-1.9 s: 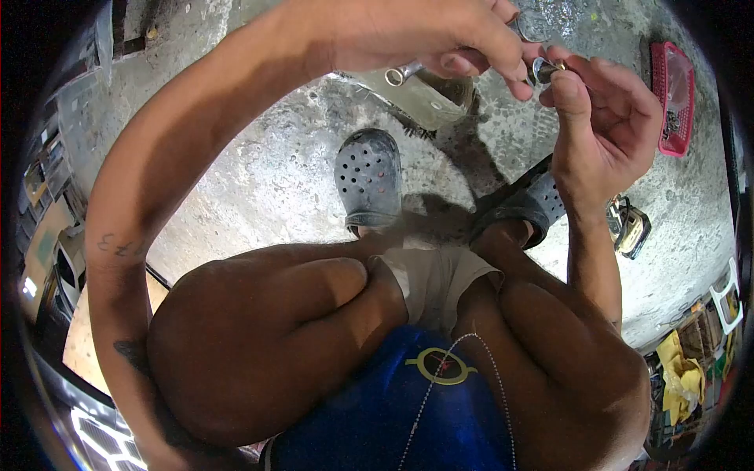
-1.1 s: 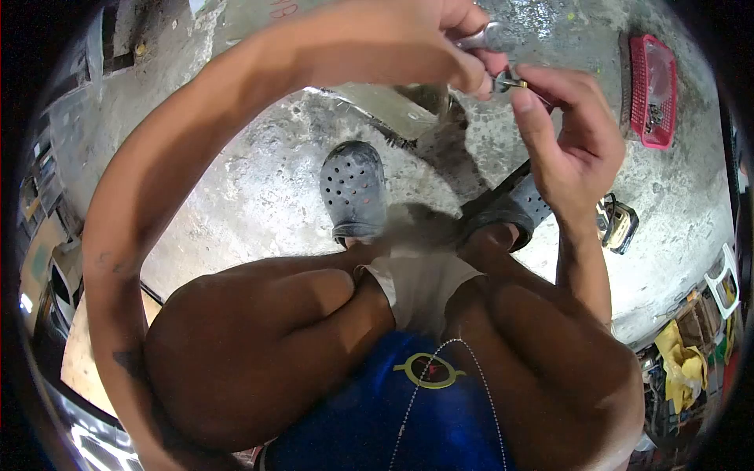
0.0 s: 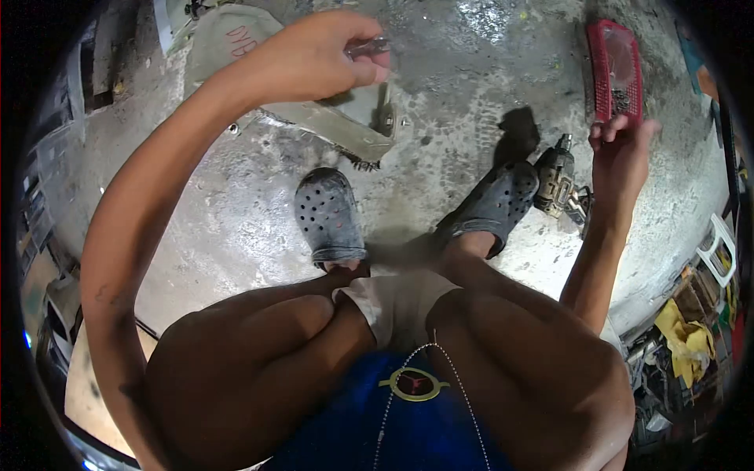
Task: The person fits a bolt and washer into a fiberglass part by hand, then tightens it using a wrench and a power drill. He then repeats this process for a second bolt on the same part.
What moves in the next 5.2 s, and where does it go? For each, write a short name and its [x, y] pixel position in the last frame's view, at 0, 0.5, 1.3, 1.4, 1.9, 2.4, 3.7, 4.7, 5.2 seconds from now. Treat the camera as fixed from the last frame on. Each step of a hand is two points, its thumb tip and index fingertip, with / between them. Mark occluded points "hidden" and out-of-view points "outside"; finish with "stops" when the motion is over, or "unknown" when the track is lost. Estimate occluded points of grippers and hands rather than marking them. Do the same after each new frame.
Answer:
silver wrench: [366, 48] [388, 90] [399, 94] [398, 94] [394, 89] [394, 87] [379, 73] [388, 66] [391, 71]
bolt with washers and nut: [395, 121] [395, 121] [395, 121] [395, 121] [395, 121] [395, 122] [385, 120] [401, 105] [403, 108]
left hand: [386, 72]/[374, 60] [377, 115]/[366, 95] [380, 117]/[370, 94] [378, 116]/[368, 93] [375, 115]/[367, 92] [381, 119]/[373, 94] [380, 121]/[371, 113] [379, 106]/[356, 90] [378, 107]/[360, 92]
right hand: [640, 113]/[619, 121] [589, 65]/[589, 51] [581, 50]/[578, 36] [580, 51]/[577, 38] [447, 120]/[437, 107] [405, 136]/[401, 115] [403, 132]/[402, 120] [413, 113]/[411, 98] [412, 123]/[409, 106]

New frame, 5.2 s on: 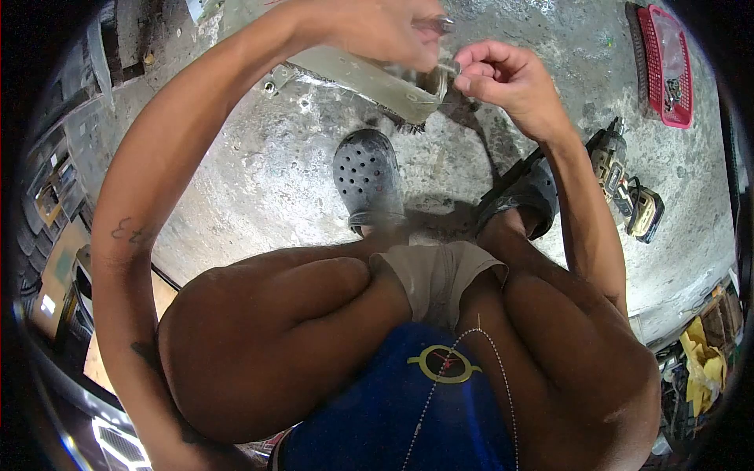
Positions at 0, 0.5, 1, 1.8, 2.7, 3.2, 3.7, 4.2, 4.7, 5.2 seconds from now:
silver wrench: [436, 25] [448, 24] [445, 6] [446, 6] [448, 17] [450, 25] [469, 86] [342, 15] [280, 29] outside
large curved fiberglass part: [348, 68] [348, 68] [348, 68] [348, 68] [348, 68] [348, 68] [348, 68] [348, 68] [343, 46] [405, 43]
bolt with washers and nut: [450, 66] [456, 65] [460, 58] [467, 65] [466, 79] [472, 74] hidden hidden hidden hidden
left hand: [423, 61]/[402, 44] [433, 62]/[405, 42] [454, 61]/[447, 63] [456, 71]/[447, 67] [444, 67]/[416, 57] [434, 65]/[440, 65] [461, 73]/[464, 66] [362, 35]/[344, 0] [320, 37]/[267, 35] outside
right hand: [460, 82]/[457, 65] [467, 73]/[465, 57] [502, 65]/[510, 28] [492, 72]/[503, 45] [478, 89]/[494, 80] [484, 85]/[501, 77] [500, 68]/[519, 116] [685, 92]/[658, 90] [544, 110]/[540, 102] [550, 123]/[574, 35]

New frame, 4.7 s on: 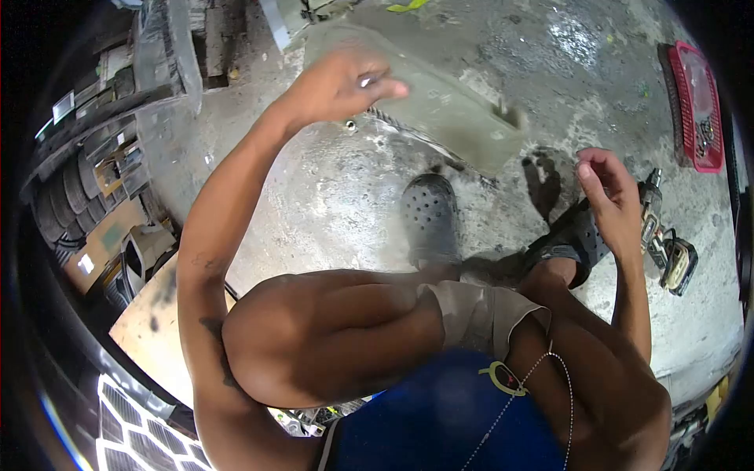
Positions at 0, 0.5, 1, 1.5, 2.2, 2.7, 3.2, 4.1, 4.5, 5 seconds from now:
silver wrench: [366, 81] [437, 24] [427, 34] [366, 54] [313, 79] [347, 77] [474, 68] hidden hidden hidden
large curved fiberglass part: [418, 104] [469, 108] [531, 126] [497, 73] [634, 43] outside [629, 32] stops
small fiberglass part: [341, 88] [341, 88] [341, 88] [341, 88] [341, 88] [341, 88] [341, 88] [341, 88] [344, 87] [437, 114]
cordless power drill: [662, 241] [662, 241] [662, 241] [662, 241] [662, 241] [662, 241] [662, 241] [662, 241] [651, 241] [635, 238]
left hand: [399, 93]/[356, 85] [477, 57]/[450, 61] [485, 50]/[466, 52] [412, 44]/[412, 39] [349, 88]/[324, 85] [361, 76]/[346, 79] [459, 13]/[507, 39] [367, 128]/[355, 74] [359, 105]/[372, 87] [397, 84]/[392, 76]
right hand: [580, 166]/[578, 159] [574, 181]/[600, 98] [634, 138]/[611, 123] [591, 130]/[556, 128] unknown

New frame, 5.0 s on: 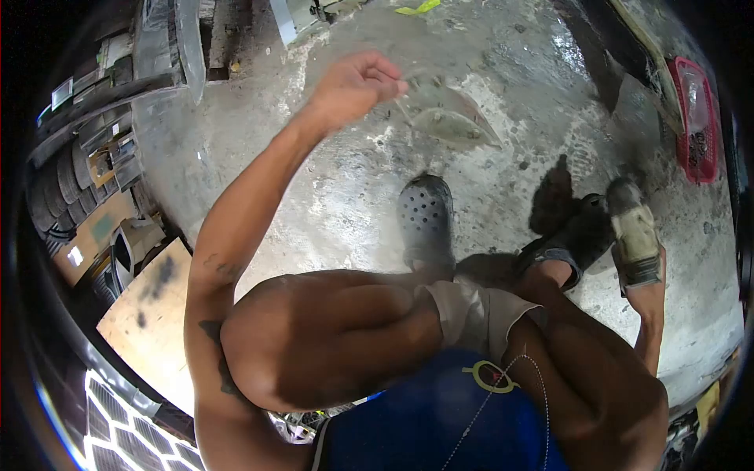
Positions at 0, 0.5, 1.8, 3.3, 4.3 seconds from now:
small fiberglass part: [445, 114] [466, 134] [422, 125] [410, 134] [411, 133]
cordless power drill: [634, 233] [568, 234] [473, 143] [508, 169] [492, 148]
left hand: [403, 85]/[399, 76] [439, 103]/[445, 88] [436, 134]/[455, 115] [429, 136]/[430, 127] [437, 133]/[418, 118]
right hand: [624, 248]/[628, 220] [579, 272]/[590, 226] [529, 167]/[536, 140] [559, 199]/[546, 143] [529, 164]/[525, 142]

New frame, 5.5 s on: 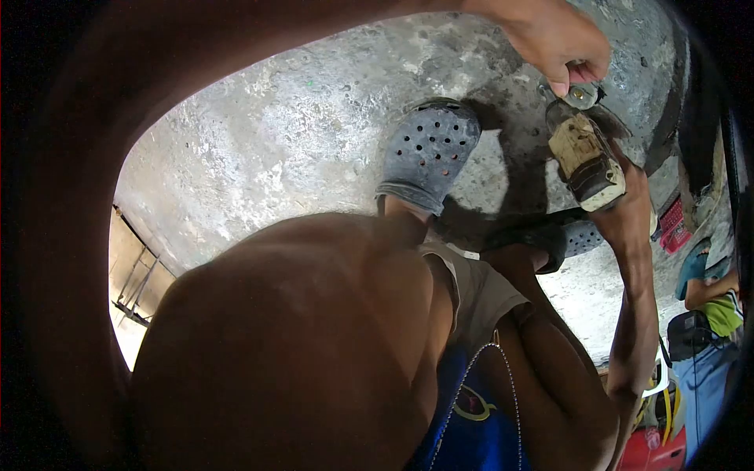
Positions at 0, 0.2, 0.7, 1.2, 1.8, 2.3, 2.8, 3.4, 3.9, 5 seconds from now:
small fiberglass part: [583, 100] [581, 105] [609, 107] [630, 136] [618, 141] [627, 156] [627, 153] [605, 137] [576, 122] [615, 157]
cordless power drill: [586, 157] [586, 180] [594, 224] [614, 246] stops
short metal bolt: hidden hidden [561, 97] [561, 97] [573, 97] [577, 99] [575, 98] [551, 93] [515, 86] [544, 82]
left hand: [556, 91]/[556, 73] [554, 88]/[556, 72] [581, 95]/[579, 62] [612, 105]/[611, 79] [595, 121]/[585, 98] [594, 114]/[596, 101] [590, 112]/[593, 99] [576, 99]/[567, 89] [536, 90]/[525, 84] [572, 72]/[564, 71]
right hand: [585, 183]/[601, 135] [588, 206]/[602, 159] [597, 235]/[591, 195] [598, 149]/[601, 137] [607, 128]/[599, 121] [615, 130]/[603, 119] [617, 128]/[606, 117] [586, 117]/[579, 104] [552, 108]/[550, 99] [595, 135]/[596, 114]

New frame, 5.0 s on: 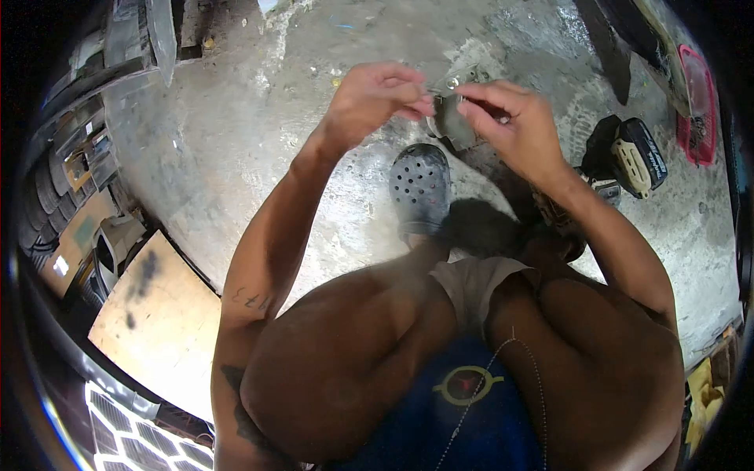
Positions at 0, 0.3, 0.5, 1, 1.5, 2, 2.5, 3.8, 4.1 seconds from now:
short metal bolt: [431, 97] [465, 80] [453, 75] [452, 50] [427, 61] [435, 59] [469, 53] [522, 60] [526, 57]
flat silver washer: [461, 41] [461, 41] [461, 41] [461, 41] [462, 32] [469, 42] [480, 54] [519, 60] [522, 56]
left hand: [417, 82]/[424, 82] [456, 78]/[455, 74] [443, 72]/[442, 70] [440, 48]/[439, 48] [417, 50]/[418, 53] [424, 56]/[425, 57] [459, 50]/[462, 52] [511, 53]/[512, 63] [513, 52]/[506, 56]
right hand: [469, 108]/[462, 91] [484, 90]/[477, 71] [490, 84]/[485, 69] [490, 39]/[486, 25] [480, 37]/[467, 28] [480, 39]/[475, 32] [488, 51]/[487, 57] [534, 69]/[528, 45] [533, 66]/[535, 45]

